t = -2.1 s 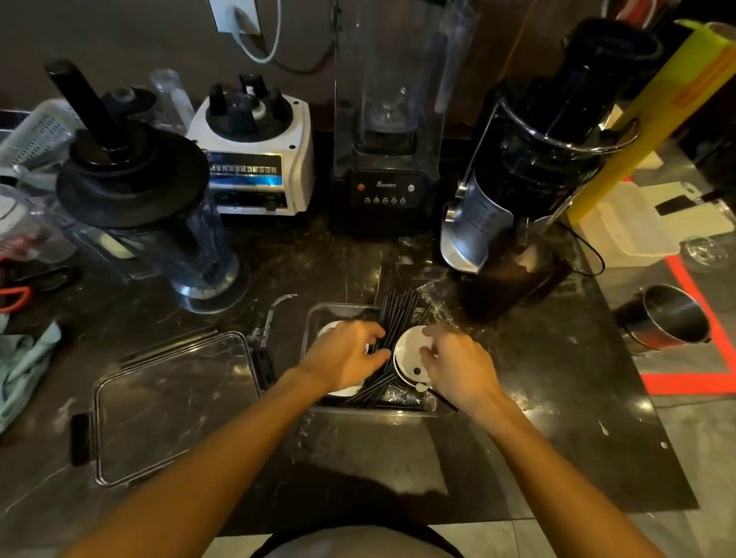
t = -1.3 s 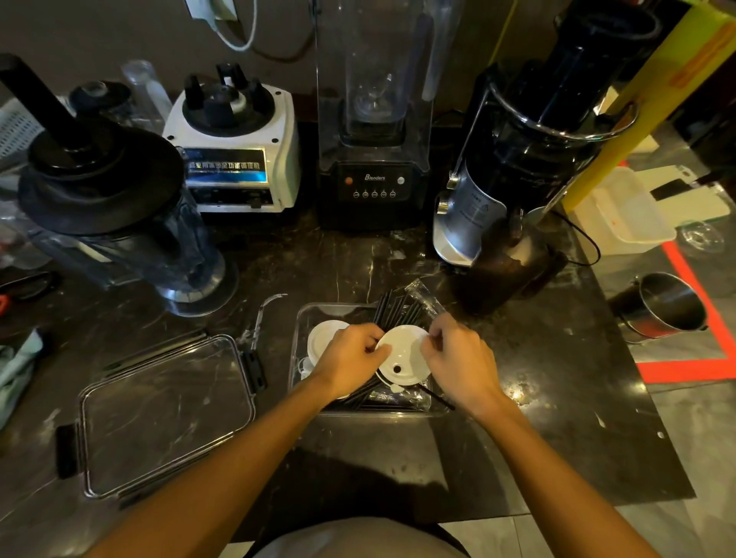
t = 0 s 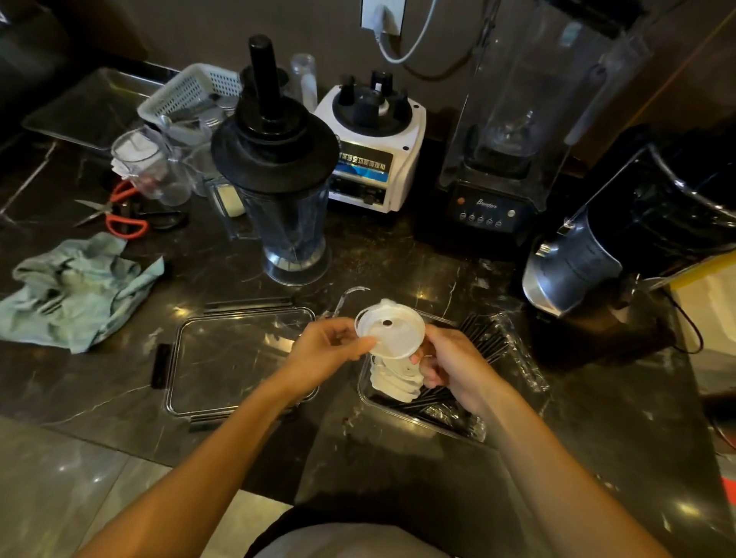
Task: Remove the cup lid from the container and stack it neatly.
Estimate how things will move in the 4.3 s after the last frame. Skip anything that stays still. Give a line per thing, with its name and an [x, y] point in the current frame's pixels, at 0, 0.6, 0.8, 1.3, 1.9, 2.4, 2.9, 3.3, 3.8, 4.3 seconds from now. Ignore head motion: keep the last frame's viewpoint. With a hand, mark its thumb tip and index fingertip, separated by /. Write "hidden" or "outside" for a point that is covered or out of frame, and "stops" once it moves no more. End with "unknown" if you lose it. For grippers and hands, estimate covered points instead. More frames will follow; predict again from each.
white cup lid: [391, 330] [300, 341] [281, 356] [290, 367] [277, 363] stops
stack of white cup lids: [396, 376] [396, 376] [396, 376] [396, 376] [406, 361] [407, 357] [414, 349] [415, 328] [402, 330] [393, 331]
left hand: [370, 341]/[370, 341] [283, 345]/[274, 347] [267, 362]/[260, 362] [306, 343]/[290, 331] [396, 396]/[408, 361] [387, 385]/[403, 357] [401, 367]/[409, 333] [393, 336]/[390, 307] [368, 328]/[366, 309] [339, 327]/[338, 313]
right hand: [419, 321]/[405, 348] [318, 331]/[321, 333] [300, 347]/[304, 346] [335, 336]/[333, 326] [432, 372]/[419, 349] [434, 374]/[416, 361] [438, 342]/[435, 345] [455, 318]/[444, 321] [453, 321]/[439, 327] [434, 310]/[413, 313]

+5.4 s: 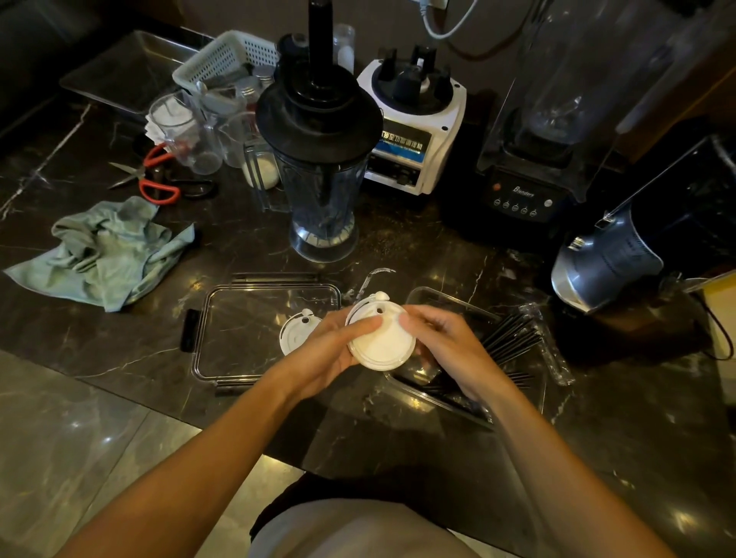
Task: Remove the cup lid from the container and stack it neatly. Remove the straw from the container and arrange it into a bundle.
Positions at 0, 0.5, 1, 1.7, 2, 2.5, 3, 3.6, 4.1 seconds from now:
stack of white cup lids: [381, 335] [360, 328] [346, 318] [313, 338] [307, 339] [310, 332] [308, 339] [311, 311] [309, 309]
left hand: [379, 322]/[390, 311] [345, 310]/[354, 311] [324, 305]/[336, 306] [293, 336]/[291, 332] [290, 338]/[286, 333] [292, 332]/[287, 335] [291, 338]/[289, 336] [298, 307]/[286, 311] [433, 307]/[426, 302]
right hand: [401, 316]/[389, 313] [373, 317]/[370, 317] [358, 300]/[356, 306] [328, 327]/[328, 331] [319, 328]/[321, 326] [327, 318]/[326, 322] [320, 323]/[323, 328] [330, 295]/[336, 300] [462, 310]/[457, 309]

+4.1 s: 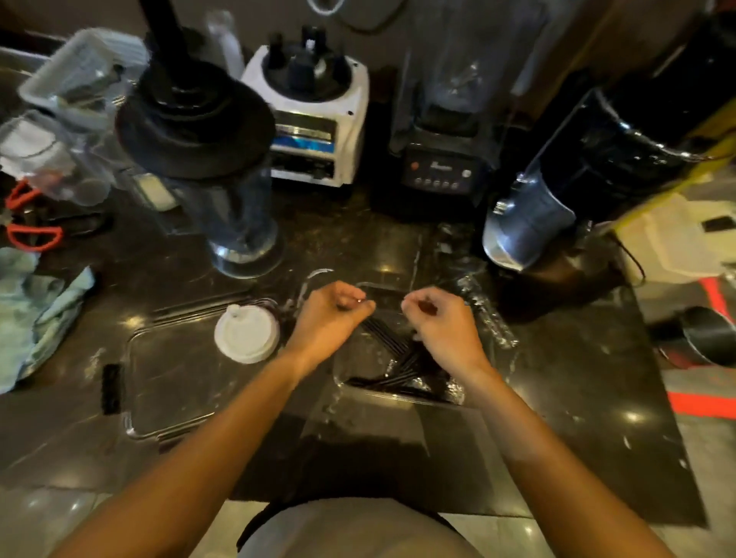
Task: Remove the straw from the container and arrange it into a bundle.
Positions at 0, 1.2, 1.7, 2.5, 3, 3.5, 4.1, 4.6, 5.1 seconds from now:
bundle of black straws: [412, 362] [454, 337] [416, 317] [388, 309] [353, 304] [345, 305] [355, 308] [331, 326] [334, 324]
small bunch of black straws: hidden [408, 357] [408, 357] [408, 357] [384, 341] [414, 318] [430, 315] [391, 364] [398, 335]
left hand: [373, 304]/[366, 300] [449, 376]/[441, 341] [412, 328]/[413, 326] [397, 311]/[400, 312] [368, 300]/[370, 289] [363, 299]/[364, 290] [366, 292]/[370, 287] [347, 314]/[349, 307] [348, 314]/[353, 306]
right hand: [401, 302]/[396, 302] [499, 339]/[495, 347] [505, 349]/[504, 367] [422, 356]/[423, 352] [395, 361]/[397, 357] [406, 321]/[408, 325] [412, 308]/[407, 325] [401, 382]/[405, 380] [406, 351]/[411, 353]

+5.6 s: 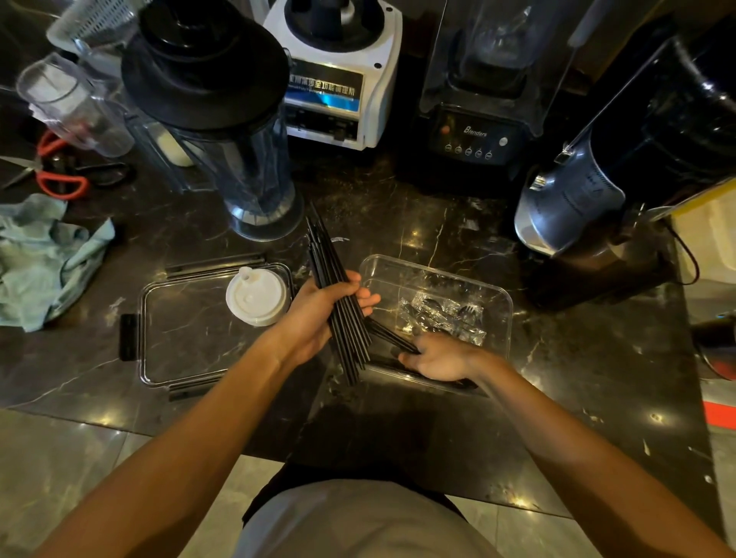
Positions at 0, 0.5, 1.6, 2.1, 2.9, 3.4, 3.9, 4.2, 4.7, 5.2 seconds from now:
bundle of black straws: [338, 297] [337, 300] [313, 289] [283, 310] [148, 341] [118, 325] [148, 319] [153, 320] [164, 325] [172, 331]
small bunch of black straws: [400, 342] [401, 349] [446, 322] [349, 290] hidden hidden hidden hidden hidden hidden
left hand: [356, 289]/[360, 280] [355, 289]/[360, 280] [328, 267]/[331, 257] [302, 291]/[304, 277] [164, 317]/[178, 314] [101, 291]/[96, 291] [147, 286]/[145, 286] [166, 292]/[162, 290] [178, 298]/[192, 289] [143, 291]/[169, 282]
right hand: [398, 354]/[415, 368] [395, 362]/[401, 369] [435, 338]/[431, 335] [314, 276]/[301, 275] [195, 355]/[190, 323] [227, 304]/[214, 311] [241, 283]/[210, 300] [237, 284]/[211, 299] [178, 354]/[187, 349] [179, 376]/[187, 371]

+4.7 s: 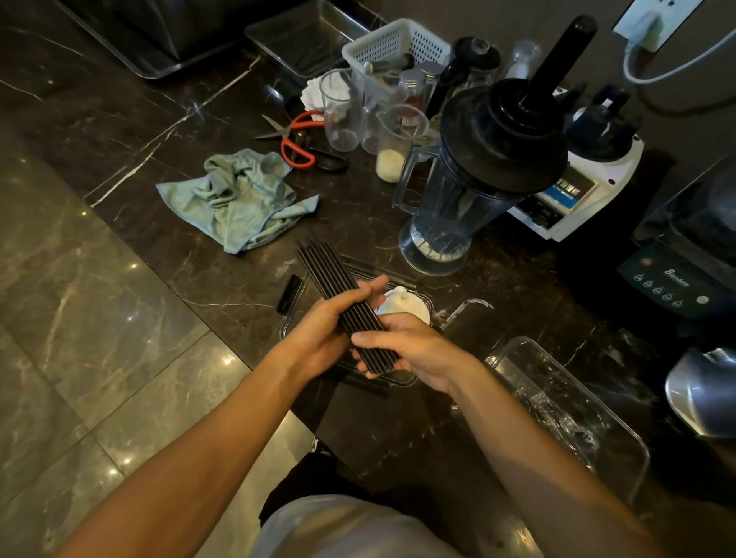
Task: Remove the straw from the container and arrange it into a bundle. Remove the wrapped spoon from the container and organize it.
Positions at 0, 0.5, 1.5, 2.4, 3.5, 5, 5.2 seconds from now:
bundle of black straws: [348, 307] [356, 317] [360, 329] [351, 337] [366, 352] [355, 345] [355, 345]
left hand: [371, 292]/[379, 290] [353, 274]/[367, 275] [333, 257]/[352, 263] [335, 318]/[341, 315] [349, 356]/[367, 325] [528, 411]/[534, 396] [540, 434]/[547, 423]
right hand: [353, 338]/[350, 335] [349, 358]/[350, 355] [352, 364]/[348, 360] [375, 368]/[379, 347] [391, 373]/[405, 349] [559, 453]/[566, 444] [542, 450]/[561, 432]

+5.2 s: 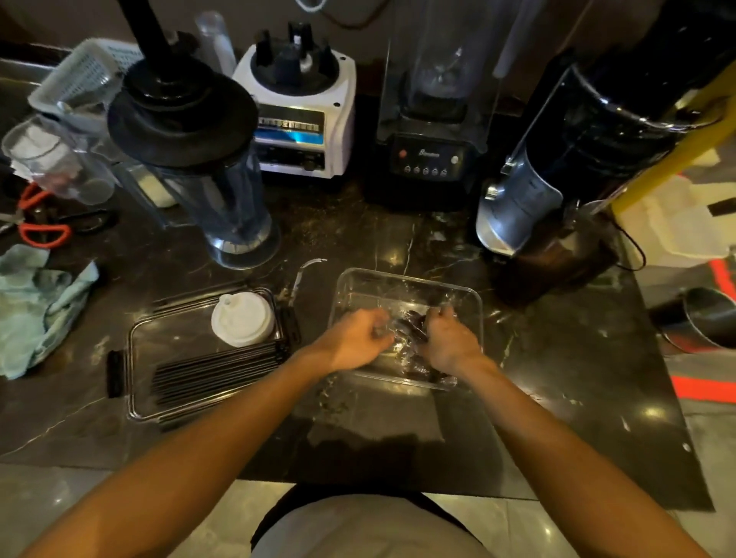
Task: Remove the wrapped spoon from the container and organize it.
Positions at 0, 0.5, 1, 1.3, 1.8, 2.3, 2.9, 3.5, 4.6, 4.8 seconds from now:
plastic-wrapped spoon: [414, 329] [411, 326] [407, 325] [403, 310] [374, 295] [371, 295] [388, 326] [377, 315] [390, 312] [390, 313]
plastic-wrapped spoon: hidden hidden hidden hidden [399, 338] [408, 332] [411, 317] hidden hidden hidden
plastic-wrapped spoon: hidden hidden hidden hidden hidden hidden hidden [412, 337] [424, 322] [417, 325]
left hand: [392, 338]/[397, 325] [400, 318]/[401, 319] [396, 319]/[399, 289] [400, 319]/[396, 275] [371, 285]/[376, 286] [372, 290]/[376, 286] [405, 320]/[406, 318] [378, 313]/[385, 312] [390, 303]/[397, 301] [397, 307]/[400, 310]
right hand: [417, 346]/[425, 323] [415, 333]/[409, 333] [412, 330]/[410, 321] [415, 324]/[416, 316] [398, 338]/[408, 336] [417, 332]/[415, 333] [415, 306]/[419, 311] [402, 335]/[423, 351] [426, 322]/[425, 322] [419, 323]/[422, 325]

